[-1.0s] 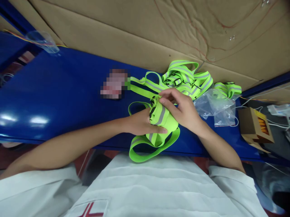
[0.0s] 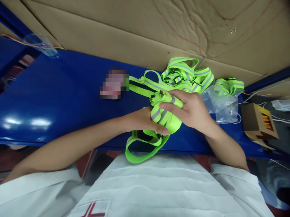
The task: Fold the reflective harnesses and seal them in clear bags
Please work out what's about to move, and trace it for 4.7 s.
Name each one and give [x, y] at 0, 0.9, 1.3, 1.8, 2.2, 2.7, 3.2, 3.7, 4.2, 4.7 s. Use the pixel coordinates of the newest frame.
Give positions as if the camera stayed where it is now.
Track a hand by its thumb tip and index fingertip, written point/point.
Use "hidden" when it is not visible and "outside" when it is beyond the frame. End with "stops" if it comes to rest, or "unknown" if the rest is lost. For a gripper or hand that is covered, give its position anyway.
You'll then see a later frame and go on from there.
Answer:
neon green reflective harness: [163, 118] [168, 112] [166, 115] [165, 114] [160, 109] [157, 116] [155, 115] [153, 114] [164, 106] [187, 104]
left hand: [170, 136]/[167, 123] [167, 130]/[164, 135] [169, 134]/[167, 137] [168, 129]/[171, 127] [169, 121]/[170, 122] [154, 99]/[176, 123] [166, 100]/[167, 109] [166, 99]/[166, 119] [169, 117]/[162, 110] [161, 117]/[160, 122]
right hand: [157, 106]/[163, 104] [170, 88]/[165, 98] [160, 92]/[159, 105] [157, 101]/[163, 99] [164, 109]/[155, 97] [156, 125]/[155, 101] [154, 122]/[152, 95] [151, 113]/[155, 99] [164, 107]/[167, 94] [186, 102]/[191, 94]

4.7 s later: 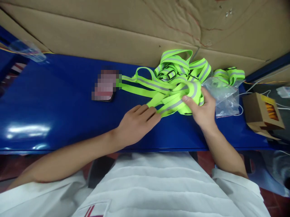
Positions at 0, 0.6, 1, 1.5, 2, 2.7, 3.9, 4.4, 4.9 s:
neon green reflective harness: [181, 99] [182, 96] [180, 99] [188, 99] [180, 110] [203, 108] [209, 91] [200, 95] [174, 108]
left hand: [155, 116]/[155, 120] [154, 108]/[148, 110] [154, 103]/[149, 102] [162, 117]/[159, 108] [147, 91]/[149, 99] [164, 115]/[157, 115] [162, 112]/[160, 103] [153, 112]/[158, 114] [172, 130]/[165, 99]
right hand: [181, 97]/[186, 89] [189, 89]/[189, 82] [183, 93]/[184, 88] [194, 94]/[196, 81] [180, 116]/[189, 98] [193, 111]/[224, 98] [205, 96]/[220, 84] [203, 92]/[211, 82] [173, 109]/[180, 92]

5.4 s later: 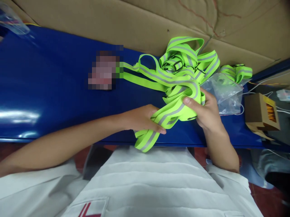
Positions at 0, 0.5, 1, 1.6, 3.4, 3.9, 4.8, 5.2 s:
neon green reflective harness: [176, 108] [174, 117] [167, 116] [169, 110] [172, 97] [167, 99] [166, 102] [165, 112]
left hand: [168, 134]/[166, 129] [165, 125]/[156, 130] unknown
right hand: [184, 99]/[184, 90] [183, 105]/[168, 106] [176, 103]/[171, 98] [166, 121]/[164, 108] [172, 111]/[169, 89] [166, 118]/[164, 91] [186, 101]/[177, 88] [172, 115]/[165, 98]

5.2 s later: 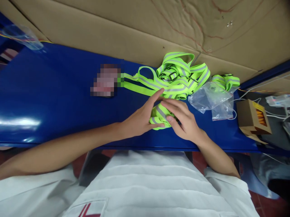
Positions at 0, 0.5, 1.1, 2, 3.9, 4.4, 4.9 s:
neon green reflective harness: [161, 116] [163, 125] [163, 129] [165, 117] [164, 139] stops
left hand: [167, 129]/[164, 89] [168, 138]/[172, 103] [166, 138]/[176, 109] [164, 128]/[170, 103] [162, 154]/[181, 115] [163, 157]/[182, 114] unknown
right hand: [167, 119]/[161, 104] [164, 123]/[160, 113] [168, 124]/[159, 116] [177, 119]/[172, 108] [174, 126]/[174, 123] [172, 123]/[172, 124] [170, 127]/[173, 132]

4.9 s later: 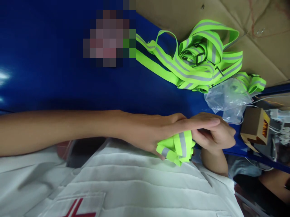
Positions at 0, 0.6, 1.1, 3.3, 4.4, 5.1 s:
neon green reflective harness: [177, 136] [177, 135] [172, 129] [189, 113] [175, 137] [172, 127]
clear plastic bag: [223, 98] [223, 98] [223, 98] hidden [191, 104] [193, 105]
right hand: [186, 124]/[189, 130] [185, 144]/[177, 117] [173, 124]/[176, 111] unknown

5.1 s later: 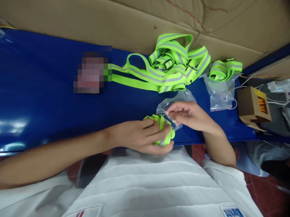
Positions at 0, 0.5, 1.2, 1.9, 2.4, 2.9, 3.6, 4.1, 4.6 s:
neon green reflective harness: [160, 130] [150, 102] [156, 113] [150, 103] [151, 102] [151, 102] [151, 95] [150, 94] [149, 90]
clear plastic bag: [177, 104] [187, 97] [182, 97] [174, 102] [179, 92] [179, 97] [175, 94] [179, 86] [174, 77]
left hand: [159, 139]/[171, 144] [142, 85]/[145, 80] [157, 103]/[155, 94] [151, 97]/[148, 86] [147, 85]/[147, 89] [151, 87]/[147, 89] [143, 78]/[142, 83] [148, 84]/[142, 82] [142, 82]/[145, 78]
right hand: [167, 118]/[167, 117] [170, 109]/[173, 107] [172, 108]/[175, 108] [163, 118]/[165, 120] [168, 111]/[167, 109] [163, 115]/[163, 118] [159, 111]/[159, 111] [156, 114]/[162, 114] [155, 110]/[162, 103]

